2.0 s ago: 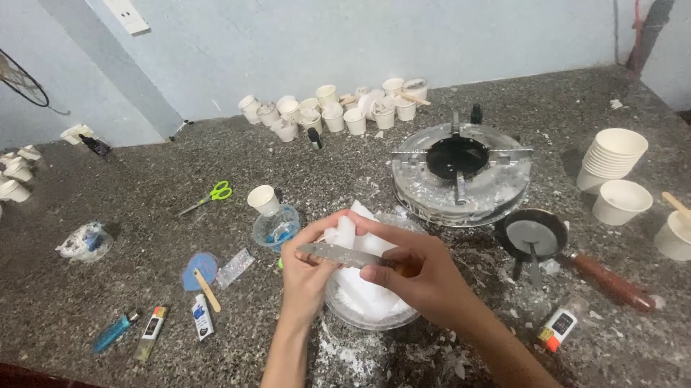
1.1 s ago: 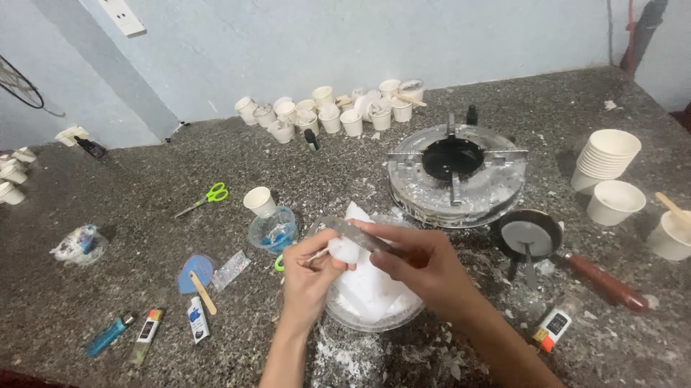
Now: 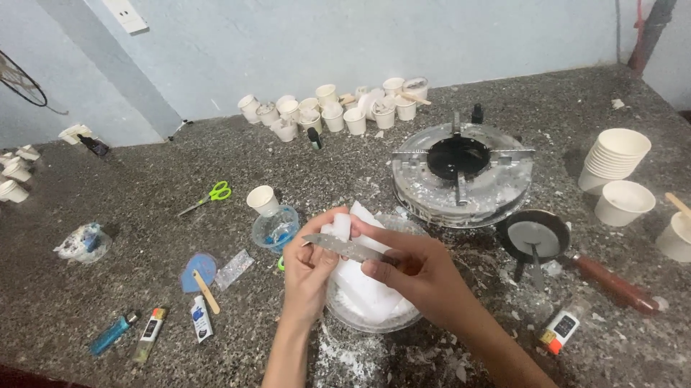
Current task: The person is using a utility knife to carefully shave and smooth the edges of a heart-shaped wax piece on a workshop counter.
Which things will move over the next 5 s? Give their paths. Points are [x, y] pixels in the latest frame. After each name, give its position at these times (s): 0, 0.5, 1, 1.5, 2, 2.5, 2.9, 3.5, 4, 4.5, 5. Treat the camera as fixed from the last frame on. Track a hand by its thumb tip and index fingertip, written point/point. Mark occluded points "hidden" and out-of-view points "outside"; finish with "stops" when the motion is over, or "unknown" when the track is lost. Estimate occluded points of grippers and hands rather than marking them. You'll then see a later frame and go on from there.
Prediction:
left hand: [339, 249]/[343, 211] [345, 246]/[349, 210] [333, 251]/[348, 219] [333, 246]/[348, 220] [331, 245]/[352, 219] [334, 245]/[350, 221] [340, 248]/[348, 218] [331, 250]/[350, 225] [342, 252]/[351, 223] [342, 254]/[350, 219] [335, 250]/[355, 228]
right hand: [363, 268]/[351, 225] [368, 260]/[357, 214] [362, 270]/[355, 226] [364, 267]/[354, 225] [363, 266]/[355, 226] [362, 267]/[354, 226] [366, 265]/[354, 227] [366, 267]/[353, 231] [368, 264]/[355, 231] [369, 266]/[358, 234] [370, 264]/[359, 237]

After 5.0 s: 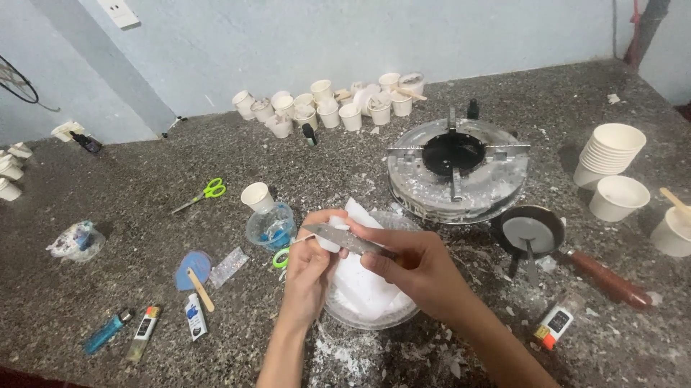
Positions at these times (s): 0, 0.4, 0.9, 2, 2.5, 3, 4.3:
white heart-shaped wax piece: [331, 234] [332, 237] [331, 217] [315, 205] [322, 213] [335, 213] [299, 222]
knife with orange handle: [384, 253] [387, 249] [391, 228] [402, 231] [390, 259] [388, 271] [385, 273]
left hand: [328, 247]/[348, 225] [332, 245]/[346, 218] [333, 228]/[332, 200] [318, 217]/[314, 194] [320, 221]/[320, 204] [340, 230]/[326, 212] [298, 228]/[301, 205]
right hand: [364, 261]/[353, 234] [368, 254]/[355, 228] [376, 231]/[383, 258] [382, 200]/[361, 175] [371, 232]/[352, 201] [373, 245]/[348, 216] [369, 255]/[346, 226]

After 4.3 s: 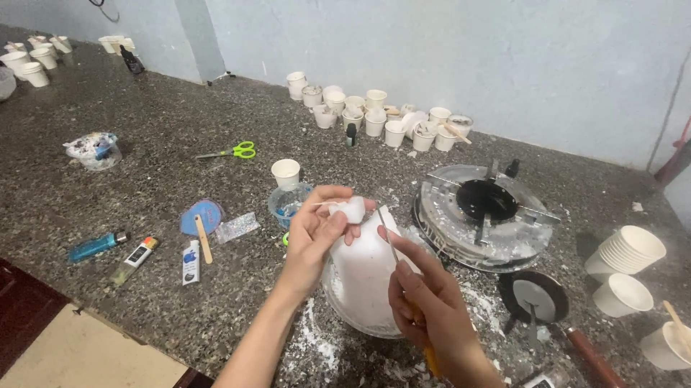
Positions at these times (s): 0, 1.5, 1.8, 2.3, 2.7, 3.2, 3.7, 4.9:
white heart-shaped wax piece: [348, 210] [373, 229] [373, 226] [376, 231] stops
knife with orange handle: [407, 287] [401, 281] [393, 277] [396, 279] stops
left hand: [347, 215]/[352, 196] [366, 242]/[387, 209] [374, 240]/[383, 211] [379, 243]/[389, 213] [382, 250]/[388, 218] [380, 243]/[384, 218] [380, 245]/[384, 218] [377, 245]/[380, 213]
right hand: [399, 265]/[382, 230] [396, 275]/[395, 223] [383, 280]/[395, 219] [386, 283]/[398, 224] [388, 281]/[398, 223] [389, 276]/[399, 221] stops

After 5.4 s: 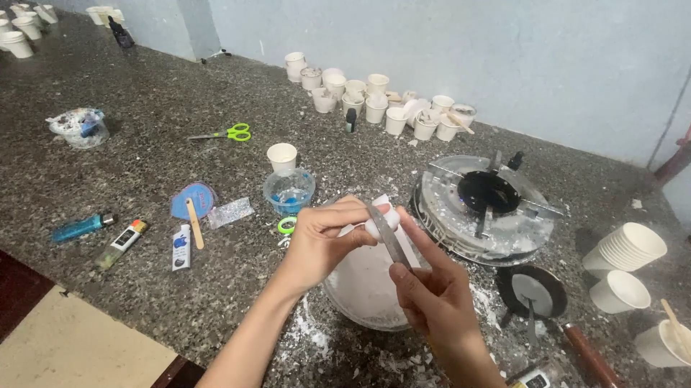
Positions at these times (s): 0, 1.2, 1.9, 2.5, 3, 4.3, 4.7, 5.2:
white heart-shaped wax piece: [382, 222] [364, 206] [380, 219] [375, 223] [374, 220] [381, 218] [381, 218] [383, 227]
knife with orange handle: [403, 267] [405, 261] [401, 270] [401, 267] [407, 264] [404, 269] [403, 268] [417, 261]
left hand: [375, 238]/[384, 209] [357, 218]/[373, 189] [380, 235]/[384, 208] [378, 240]/[378, 212] [377, 234]/[382, 210] [375, 233]/[380, 215] [378, 235]/[380, 213] [384, 249]/[384, 216]

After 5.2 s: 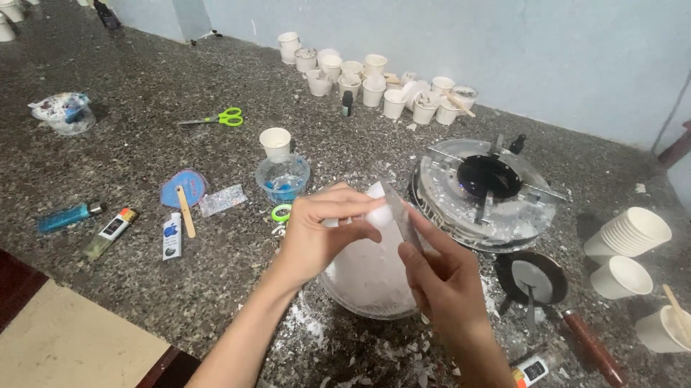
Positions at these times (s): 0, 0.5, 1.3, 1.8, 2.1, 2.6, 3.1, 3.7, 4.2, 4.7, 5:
white heart-shaped wax piece: [379, 213] [376, 201] [378, 202] [374, 202] [375, 203] [372, 210] [372, 210] [370, 216] [366, 191] [371, 195] [371, 197]
knife with orange handle: [415, 249] [393, 256] [398, 255] [397, 254] [396, 256] [399, 254] [395, 259] [397, 258] [397, 252] [394, 258] [395, 258]
left hand: [381, 236]/[380, 202] [374, 211]/[378, 191] [373, 221]/[374, 196] [374, 220]/[373, 196] [374, 221]/[371, 201] [373, 223]/[372, 197] [371, 222]/[368, 203] [369, 226]/[367, 211] [355, 203]/[364, 170] [371, 211]/[372, 177] [371, 213]/[371, 179]
right hand: [405, 247]/[409, 204] [383, 255]/[396, 195] [388, 255]/[398, 197] [388, 254]/[396, 196] [388, 256]/[397, 196] [392, 253]/[397, 199] [387, 259]/[393, 199] [392, 257]/[389, 208] [392, 249]/[394, 192] [382, 258]/[397, 193] [383, 255]/[395, 192]

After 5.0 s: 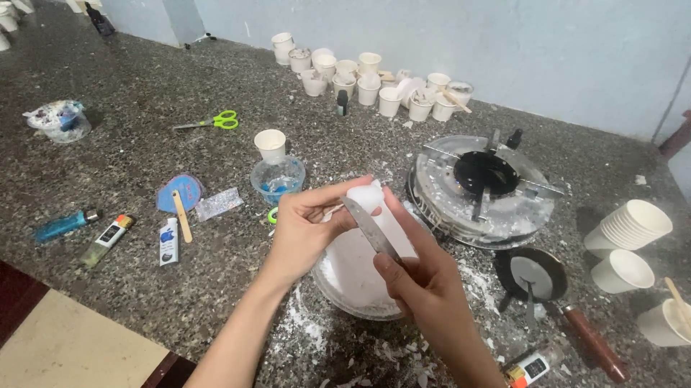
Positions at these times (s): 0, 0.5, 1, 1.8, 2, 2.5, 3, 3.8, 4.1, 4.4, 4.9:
knife with orange handle: [390, 259] [391, 254] [393, 256] [397, 253] [404, 249] [394, 249] [397, 247] [402, 248] [400, 253] [404, 249] [399, 255]
left hand: [365, 214]/[364, 179] [371, 217]/[373, 183] [370, 219]/[374, 190] [371, 221]/[373, 190] [373, 222]/[374, 189] [370, 211]/[380, 182] [377, 220]/[386, 189] [372, 215]/[374, 179] [369, 215]/[378, 183] [363, 213]/[378, 188] [370, 218]/[368, 194]
right hand: [377, 256]/[388, 192] [381, 254]/[391, 192] [380, 256]/[392, 192] [386, 253]/[392, 198] [394, 249]/[398, 202] [384, 249]/[396, 191] [388, 247]/[391, 197] [396, 247]/[395, 189] [393, 248]/[393, 192] [400, 246]/[396, 200] [393, 254]/[392, 197]

